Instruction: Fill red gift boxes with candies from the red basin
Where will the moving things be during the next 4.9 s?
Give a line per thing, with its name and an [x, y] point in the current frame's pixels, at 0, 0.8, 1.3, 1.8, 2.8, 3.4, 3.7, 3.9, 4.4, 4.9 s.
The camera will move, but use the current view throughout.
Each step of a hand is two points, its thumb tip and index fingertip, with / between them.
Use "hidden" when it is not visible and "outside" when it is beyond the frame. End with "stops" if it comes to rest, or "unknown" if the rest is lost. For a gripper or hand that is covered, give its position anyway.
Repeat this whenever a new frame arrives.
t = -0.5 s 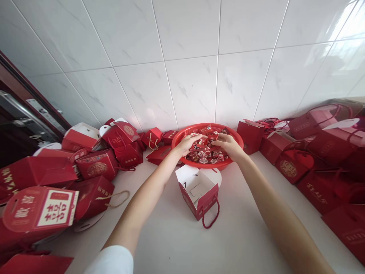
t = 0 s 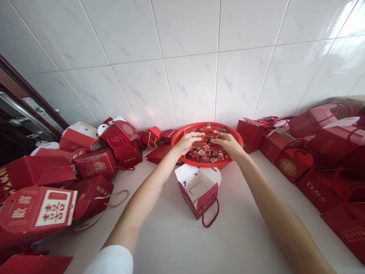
handful of red wrapped candies: [204, 137] [208, 139] [212, 139] [213, 139] [213, 138] [211, 138] [217, 135] [217, 135] [217, 135] [220, 131]
left hand: [203, 139]/[206, 135] [208, 148]/[206, 141] [207, 146]/[207, 139] unknown
right hand: [208, 140]/[212, 139] [206, 146]/[210, 141] [207, 147]/[213, 143] [211, 142]/[212, 135] [211, 140]/[214, 133] [210, 140]/[211, 135] [216, 134]/[219, 131] [215, 135]/[219, 132] [216, 134]/[219, 131] [219, 131]/[223, 129]

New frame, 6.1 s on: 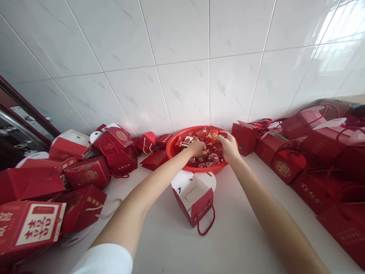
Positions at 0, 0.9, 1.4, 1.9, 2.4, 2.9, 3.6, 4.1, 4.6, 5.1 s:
small red gift box with rope handle: [194, 199] [194, 199] [196, 199] [197, 201] [197, 203] [196, 201] [197, 210] [194, 212] [193, 213] [202, 214]
handful of red wrapped candies: [215, 135] [207, 138] [196, 169] [194, 180] [190, 200] [190, 200] [190, 200] hidden hidden hidden
left hand: [205, 153]/[203, 157] [188, 155]/[191, 151] [182, 185]/[185, 179] [178, 195]/[187, 177] [178, 196]/[184, 180] [177, 196]/[188, 174] [180, 218]/[185, 200] [188, 214]/[187, 207] [186, 208]/[180, 196] [205, 206]/[197, 201]
right hand: [214, 135]/[218, 133] [207, 139]/[208, 135] [196, 178]/[193, 174] [189, 189]/[187, 186] [191, 187]/[182, 185] [193, 177]/[186, 177] [210, 196]/[211, 185] [201, 197]/[202, 183] [196, 207]/[193, 205] [199, 233]/[201, 206]

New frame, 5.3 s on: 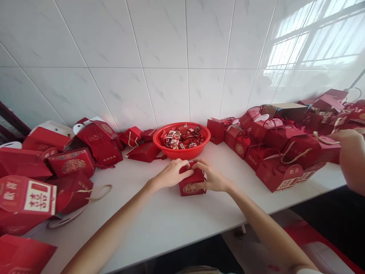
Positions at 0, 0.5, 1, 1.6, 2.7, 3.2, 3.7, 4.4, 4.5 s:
small red gift box with rope handle: [192, 180] [223, 158] [224, 156] [224, 152] [224, 153] [224, 153] [219, 156] [221, 144] [218, 141]
left hand: [194, 171]/[189, 172] [203, 186]/[206, 173] [203, 186]/[206, 180] [202, 189]/[208, 187] [201, 190]/[207, 191] stops
right hand: [191, 188]/[190, 173] [223, 161]/[222, 146] [224, 159]/[217, 138] [227, 157]/[214, 141] [218, 124]/[219, 122] [211, 134]/[216, 131] [214, 158]/[216, 150] [218, 147]/[223, 135] [217, 142]/[221, 131]

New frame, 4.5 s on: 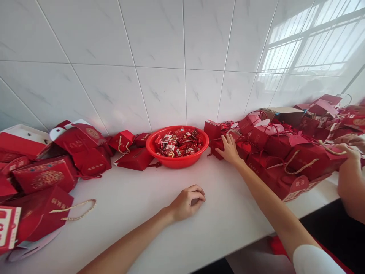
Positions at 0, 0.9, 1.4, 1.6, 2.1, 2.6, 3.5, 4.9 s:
tall red gift box with oval window: [135, 160] [135, 160] [135, 160] [139, 161] [132, 163] [168, 174] [169, 179] [166, 180]
left hand: [200, 201]/[205, 205] [196, 196]/[201, 199] [125, 155]/[122, 154] [126, 158]/[117, 158] [120, 157]/[114, 145] [156, 170]/[166, 149] [163, 155]/[161, 163] [159, 135]/[161, 139]
right hand: [216, 148]/[220, 136] [214, 149]/[214, 142] [196, 168]/[192, 169] [188, 182]/[181, 184] [187, 179]/[180, 181] [180, 194]/[174, 173] [179, 188]/[178, 177] [182, 181]/[180, 173]

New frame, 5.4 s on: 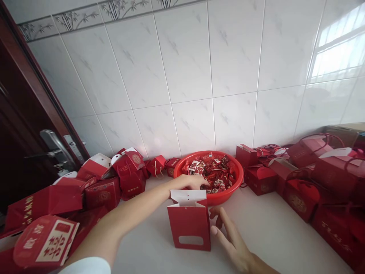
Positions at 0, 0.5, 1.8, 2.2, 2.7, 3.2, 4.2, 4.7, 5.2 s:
left hand: [199, 195]/[209, 190] [204, 195]/[211, 193] [209, 184]/[209, 178] [208, 184]/[210, 178] unknown
right hand: [213, 225]/[209, 220] [213, 226]/[210, 219] [211, 214]/[210, 214] [209, 223]/[206, 213] [201, 244]/[201, 215] [202, 243]/[201, 217] unknown

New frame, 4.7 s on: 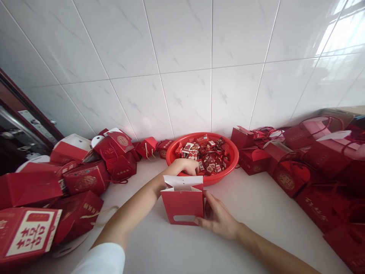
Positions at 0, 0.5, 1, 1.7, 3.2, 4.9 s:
handful of red wrapped candies: [199, 156] [197, 157] [195, 159] [197, 152] [213, 148] [221, 148]
left hand: [191, 180]/[193, 180] [187, 178]/[190, 177] [195, 169]/[194, 165] [205, 150]/[199, 149] [197, 145]/[201, 147] unknown
right hand: [196, 221]/[196, 200] [196, 221]/[195, 199] [195, 220]/[195, 200] [211, 170]/[209, 166] [212, 142]/[215, 144] [220, 142]/[224, 140]

